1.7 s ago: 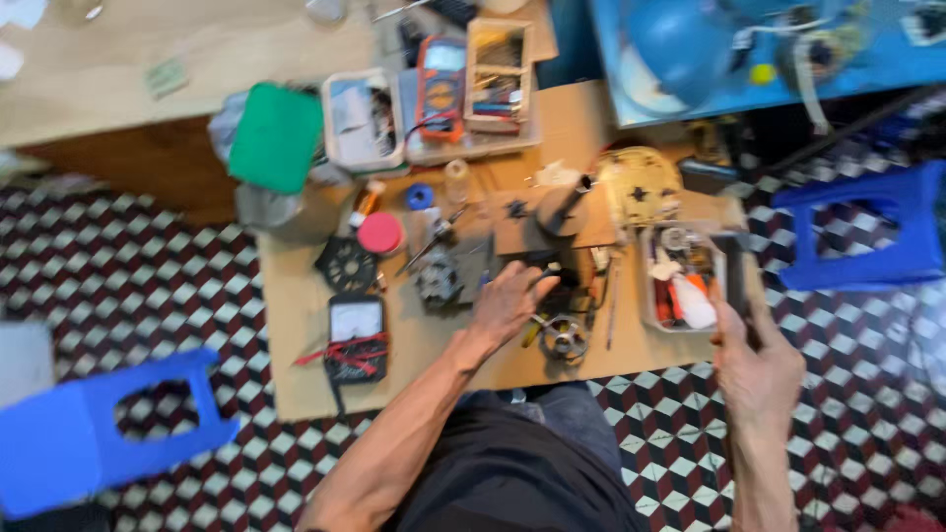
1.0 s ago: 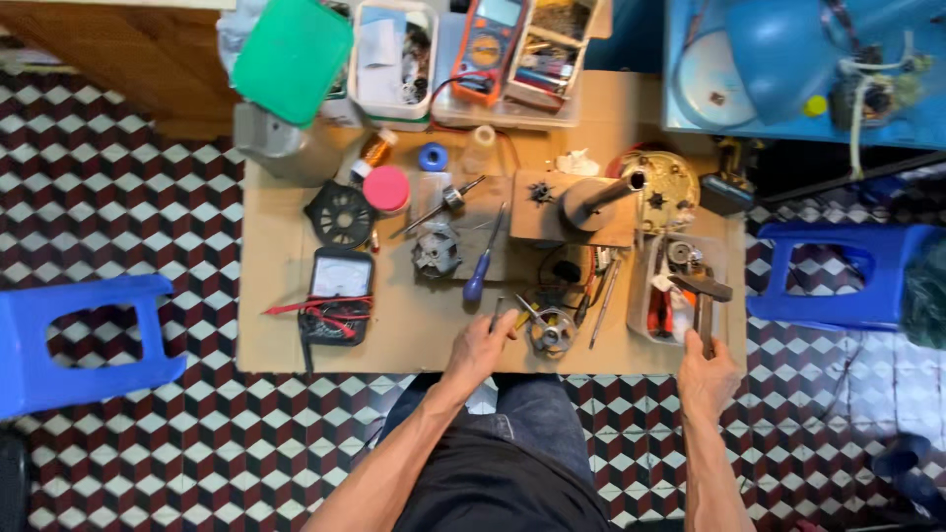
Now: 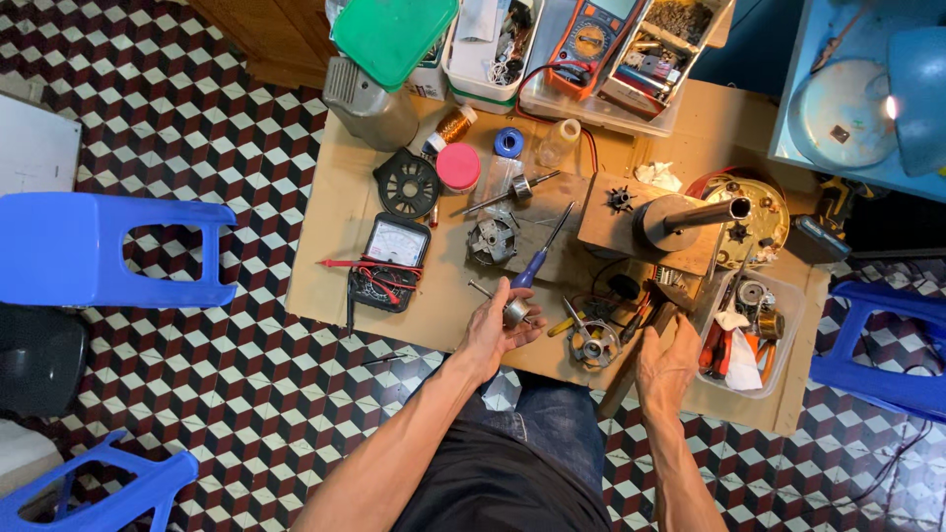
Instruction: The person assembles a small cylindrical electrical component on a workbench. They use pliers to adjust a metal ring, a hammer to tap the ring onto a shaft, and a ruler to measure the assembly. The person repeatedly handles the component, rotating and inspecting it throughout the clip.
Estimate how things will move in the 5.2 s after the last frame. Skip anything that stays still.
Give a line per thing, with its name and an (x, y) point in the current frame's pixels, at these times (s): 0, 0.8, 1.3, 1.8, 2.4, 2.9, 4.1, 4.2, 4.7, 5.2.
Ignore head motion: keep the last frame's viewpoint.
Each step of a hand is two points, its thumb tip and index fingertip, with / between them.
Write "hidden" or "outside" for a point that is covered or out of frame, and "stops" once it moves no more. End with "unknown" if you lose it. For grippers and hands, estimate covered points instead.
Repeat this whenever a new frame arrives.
hammer with wooden handle: (653, 325) (641, 350) stops
cylindrical metal rotor ring: (516, 312) (590, 345) (598, 349) (565, 357) (469, 329) (483, 318) (567, 315) (566, 315) (559, 327) (542, 340)
thin dark metal rod: (483, 291) (503, 237) (527, 239) (534, 244) stops
left hand: (505, 267)/(538, 284) (532, 225)/(531, 237) (530, 239)/(526, 214) (565, 381)/(565, 339) (467, 323)/(474, 321) (484, 306)/(493, 308) (577, 304)/(577, 312) (576, 304)/(577, 310) (567, 319)/(568, 326) (549, 335)/(551, 337)
right hand: (646, 309)/(671, 297) (570, 353)/(592, 324) (619, 358)/(589, 331) (586, 347)/(572, 339) (566, 350)/(563, 353) (521, 325)/(524, 325) (581, 365)/(577, 364) (582, 363)/(577, 362) (574, 374)/(569, 373) (560, 393)/(557, 390)

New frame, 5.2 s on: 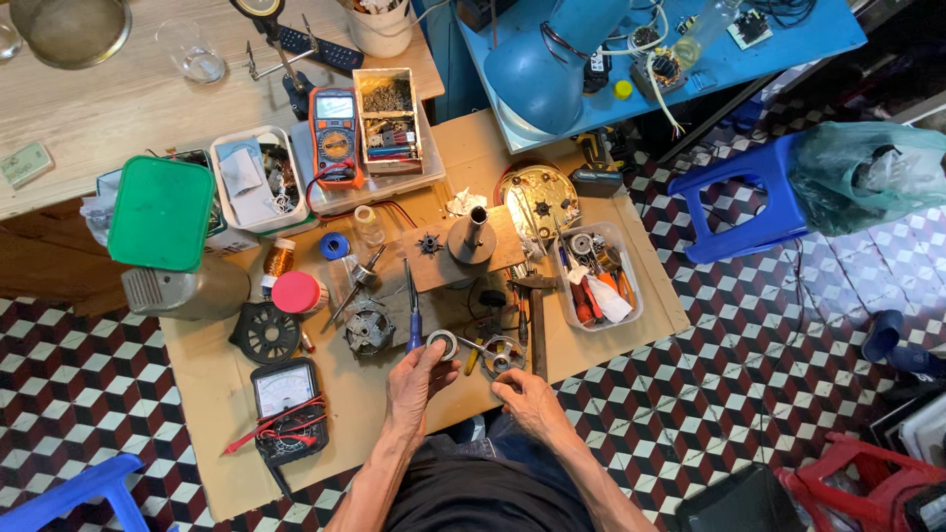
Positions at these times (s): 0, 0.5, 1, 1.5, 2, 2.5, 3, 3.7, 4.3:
hammer with wooden handle: (537, 321) (537, 321) (537, 321) (520, 328) (514, 326) (497, 320) stops
cylindrical metal rotor ring: (442, 344) (421, 357) (376, 366) (346, 412) (349, 418) (358, 413) (359, 421) (349, 411) (343, 394)
round motor housing with shaft: (500, 358) (500, 358) (500, 358) (500, 358) (500, 358) (500, 358) (462, 356) (475, 352) (438, 359)
left hand: (442, 336)/(450, 339) (418, 348)/(431, 350) (373, 351)/(385, 352) (340, 394)/(356, 393) (344, 397)/(359, 396) (351, 395)/(367, 397) (351, 403)/(366, 406) (343, 391)/(360, 394) (338, 372)/(355, 375)
right hand: (487, 378)/(490, 379) (483, 381)/(485, 383) (501, 353)/(506, 355) (502, 317)/(521, 316) (495, 320)/(516, 314) (372, 348)/(396, 343) (427, 352)/(429, 328) (450, 376)/(452, 316) (402, 378)/(413, 313)

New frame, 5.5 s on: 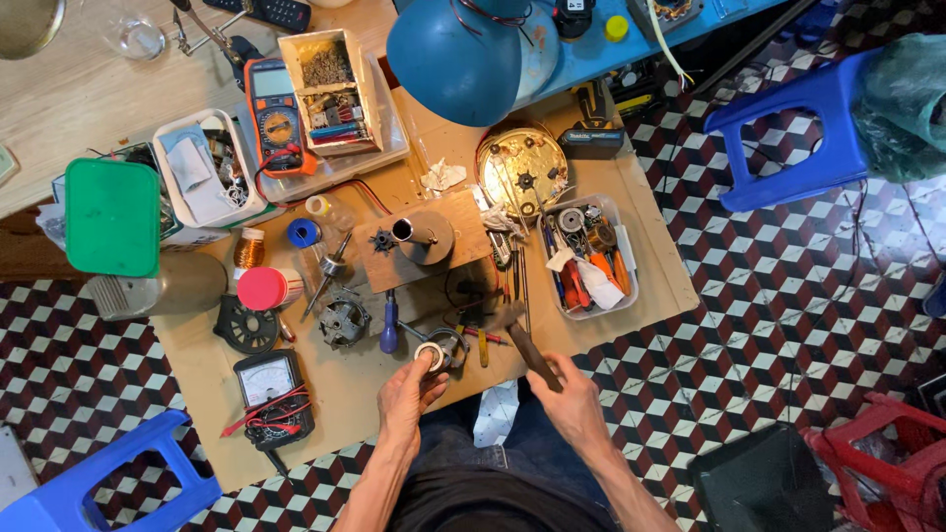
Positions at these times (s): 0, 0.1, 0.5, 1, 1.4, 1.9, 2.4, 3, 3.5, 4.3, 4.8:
hammer with wooden handle: (525, 346) (570, 368) (662, 249) (619, 241) stops
cylindrical metal rotor ring: (429, 358) (441, 351) (469, 347) (466, 362) (419, 365) (407, 374) (465, 288) (466, 213) (461, 210) (459, 211) (468, 221)
long steel shaft: (526, 288) (526, 288) (526, 288) (526, 288) (526, 288) (500, 346) (505, 267) (521, 225) (518, 250) (540, 231) (535, 231)
left hand: (429, 337)/(440, 343) (441, 334)/(452, 339) (471, 328)/(481, 335) (463, 346)/(473, 345) (417, 348)/(430, 349) (407, 365)/(419, 361) (457, 283)/(475, 287) (461, 208)/(474, 205) (458, 211)/(470, 203) (469, 216)/(456, 196) (477, 226)/(466, 202)
right hand: (526, 370)/(538, 352) (568, 389)/(579, 371) (653, 245)/(667, 250) (639, 240)/(644, 230) (499, 322)/(518, 301) (490, 367)/(484, 362) (507, 301)/(500, 295) (542, 277)/(545, 266) (555, 290)/(558, 285) (569, 245)/(570, 232) (570, 235)/(564, 230)

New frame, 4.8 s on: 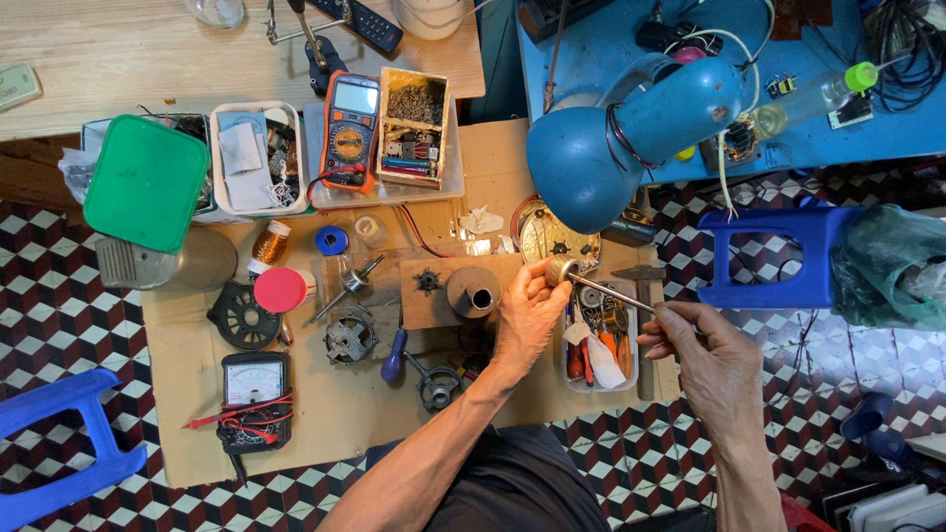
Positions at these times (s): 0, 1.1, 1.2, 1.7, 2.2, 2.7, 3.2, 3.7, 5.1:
cylindrical metal rotor ring: (560, 272) (567, 275) (573, 278) (565, 293) (515, 321) (473, 291) (471, 295) hidden (464, 292)
long steel shaft: (624, 299) (638, 303) (643, 307) (643, 321) (616, 333) (505, 272) (499, 275) (497, 268) (427, 246)
left hand: (571, 280)/(559, 253) (577, 292)/(562, 267) (580, 296)/(565, 271) (574, 314)/(558, 292) (527, 357)/(500, 299) (487, 321)/(464, 268) (485, 323)/(464, 275) (487, 313)/(486, 285) (455, 277)/(457, 256)
right hand: (666, 314)/(655, 306) (692, 313)/(673, 320) (712, 312)/(682, 317) (753, 341)/(693, 330) (643, 343)/(646, 330) (494, 277)/(507, 260) (479, 290)/(495, 273) (471, 319)/(490, 273) (653, 324)/(669, 313)

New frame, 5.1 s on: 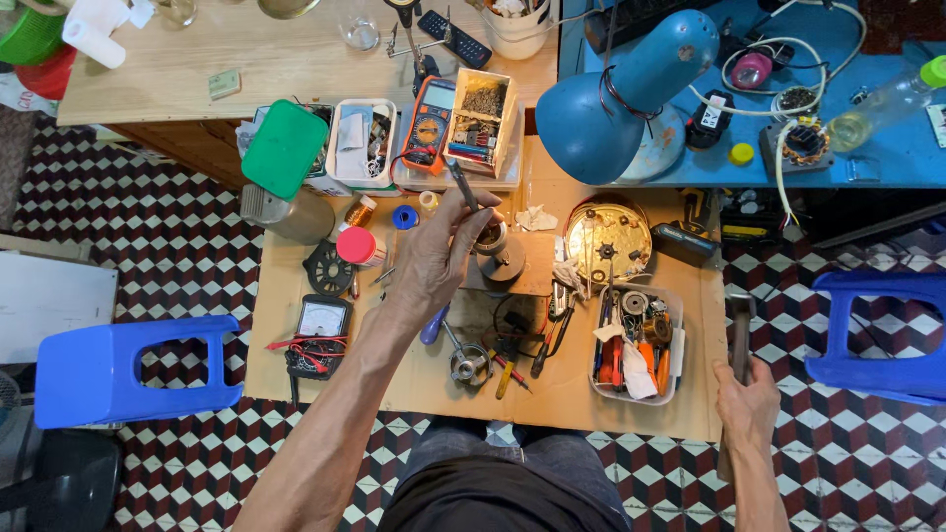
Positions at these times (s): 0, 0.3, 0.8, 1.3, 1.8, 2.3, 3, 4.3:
hammer with wooden handle: (739, 352) (731, 379) (660, 330) (594, 189) (524, 124) (543, 161) outside (524, 159)
cylindrical metal rotor ring: (489, 233) (495, 234) (495, 230) (501, 221) (505, 220) (505, 221) (505, 218) (512, 218)
long steel shaft: (469, 197) (490, 188) (494, 170) (520, 172) (525, 175) (525, 179) (526, 180) (536, 185)
left hand: (482, 217)/(487, 201) (500, 224)/(498, 213) (503, 224)/(512, 210) (508, 219)/(518, 206) (512, 217)/(523, 207) (525, 246)/(523, 209) (525, 243)/(522, 209) (531, 241)/(514, 194)
right hand: (712, 341)/(738, 337) (704, 385)/(705, 381) (631, 350)/(640, 328) (590, 262)/(623, 185) (567, 208)/(580, 85) (571, 230)/(585, 128) (655, 157)/outside (550, 217)/(566, 99)

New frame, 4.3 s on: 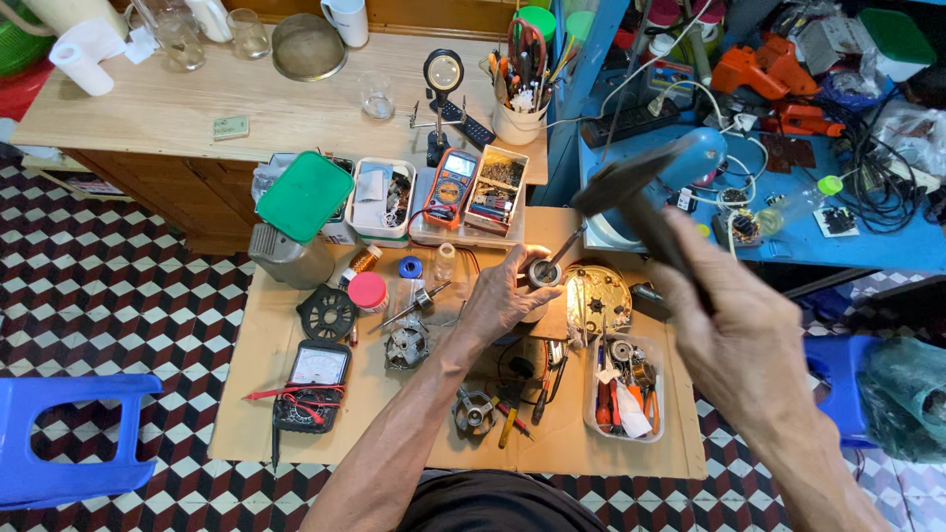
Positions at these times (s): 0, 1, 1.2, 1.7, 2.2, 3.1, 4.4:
hammer with wooden handle: (650, 225) (604, 462) (585, 448) (586, 418) (589, 408) (597, 408) (597, 420)
cylindrical metal rotor ring: (542, 273) (459, 291) (458, 291) (464, 278) (458, 262) (500, 260) (517, 283)
long steel shaft: (563, 248) (427, 289) (426, 290) (433, 268) (455, 263) (460, 242) (462, 259)
left hand: (559, 292)/(543, 254) (438, 277)/(463, 288) (440, 275)/(465, 287) (446, 264)/(468, 275) (438, 248)/(467, 261) (498, 265)/(488, 249) (520, 306)/(517, 259)
right hand: (655, 262)/(677, 194) (591, 487)/(600, 478) (577, 473)/(584, 463) (578, 436)/(584, 427) (582, 425)/(587, 418) (588, 422)/(595, 418) (588, 436)/(593, 433)

